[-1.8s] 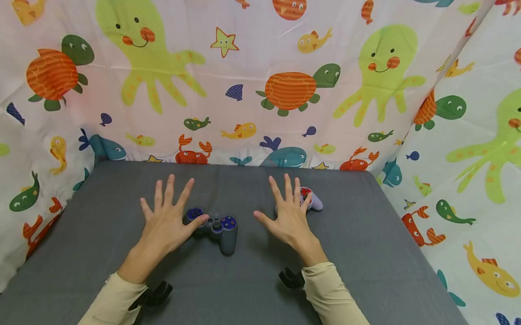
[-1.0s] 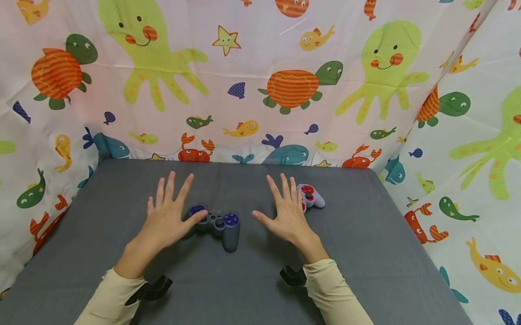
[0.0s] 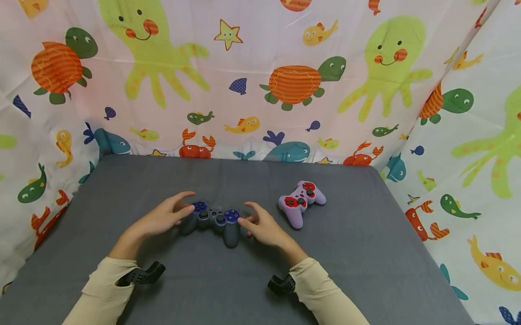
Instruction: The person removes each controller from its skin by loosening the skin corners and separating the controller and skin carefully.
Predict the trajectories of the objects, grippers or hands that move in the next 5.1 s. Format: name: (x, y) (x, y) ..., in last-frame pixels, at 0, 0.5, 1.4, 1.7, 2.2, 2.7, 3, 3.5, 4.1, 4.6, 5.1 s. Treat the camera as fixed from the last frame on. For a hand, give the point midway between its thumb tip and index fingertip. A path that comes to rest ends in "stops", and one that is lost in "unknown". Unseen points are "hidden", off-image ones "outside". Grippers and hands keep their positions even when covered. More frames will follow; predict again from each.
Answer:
blue game controller: (215, 215) (214, 215) (222, 213) (222, 214) (222, 218) (222, 220) (223, 223) stops
gray silicone controller skin: (213, 220) (214, 219) (222, 219) (222, 221) (222, 224) (222, 227) (223, 230) stops
left hand: (199, 200) (199, 207) (208, 209) (207, 212) (207, 216) (210, 216) (214, 218) (217, 224) (211, 231) (208, 230) (208, 225)
right hand: (243, 211) (239, 211) (244, 204) (241, 207) (240, 212) (239, 216) (239, 220) (238, 224) stops

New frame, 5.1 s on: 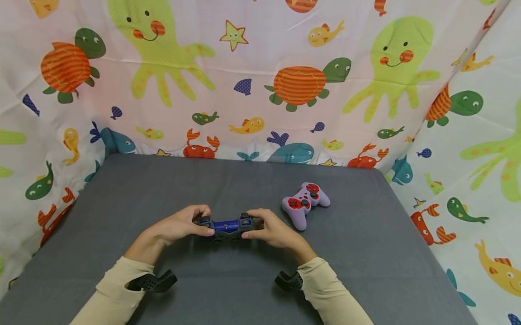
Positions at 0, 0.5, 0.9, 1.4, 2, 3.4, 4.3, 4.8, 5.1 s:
blue game controller: (226, 226) (227, 223) (227, 222) (229, 217) (230, 215) (228, 220) (227, 228) (228, 223) (227, 219)
gray silicone controller skin: (226, 234) (227, 232) (227, 230) (228, 225) (230, 221) (228, 227) (227, 236) (228, 231) (227, 227)
left hand: (211, 225) (211, 221) (212, 218) (213, 211) (205, 215) (217, 218) (218, 222) (217, 218) (216, 216)
right hand: (242, 227) (243, 225) (244, 223) (244, 219) (247, 214) (243, 212) (246, 225) (248, 221) (251, 222)

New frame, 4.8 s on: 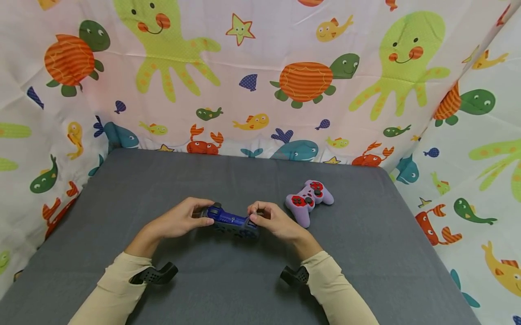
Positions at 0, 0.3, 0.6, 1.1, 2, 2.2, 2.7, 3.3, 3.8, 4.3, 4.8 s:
blue game controller: (232, 220) (231, 216) (231, 214) (232, 212) (233, 208) stops
gray silicone controller skin: (231, 228) (231, 224) (231, 220) (232, 218) (233, 213) stops
left hand: (221, 215) (219, 213) (219, 210) (218, 208) (219, 202) (217, 201) (215, 200) (214, 204) (216, 207) stops
right hand: (252, 219) (255, 220) (256, 214) (258, 215) (261, 208) (260, 206) (260, 200) (257, 204) (255, 208) (255, 210) (257, 212)

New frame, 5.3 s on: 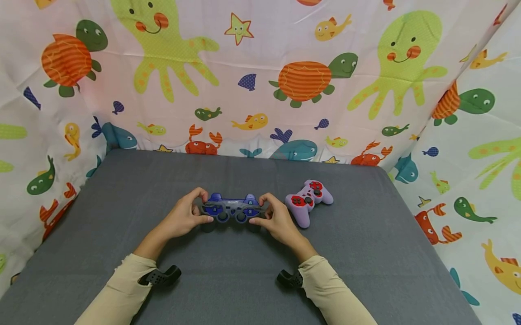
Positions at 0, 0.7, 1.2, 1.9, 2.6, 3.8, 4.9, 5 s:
left hand: (214, 210) (214, 207) (213, 208) (213, 208) (213, 209) (216, 207) (224, 204) (223, 206)

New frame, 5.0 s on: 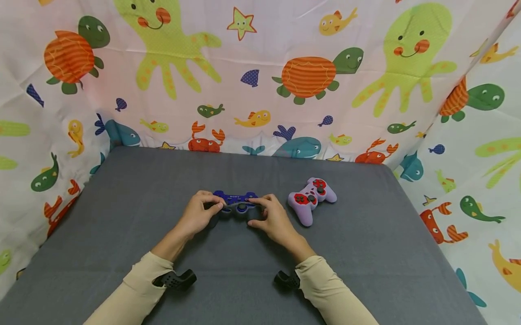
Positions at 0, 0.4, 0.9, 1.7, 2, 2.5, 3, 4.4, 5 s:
left hand: (226, 204) (226, 207) (226, 208) (225, 209) (223, 205) (217, 206) stops
right hand: (250, 210) (250, 207) (249, 202) (249, 206) (254, 204) (259, 213) (259, 214) (260, 205) (261, 208)

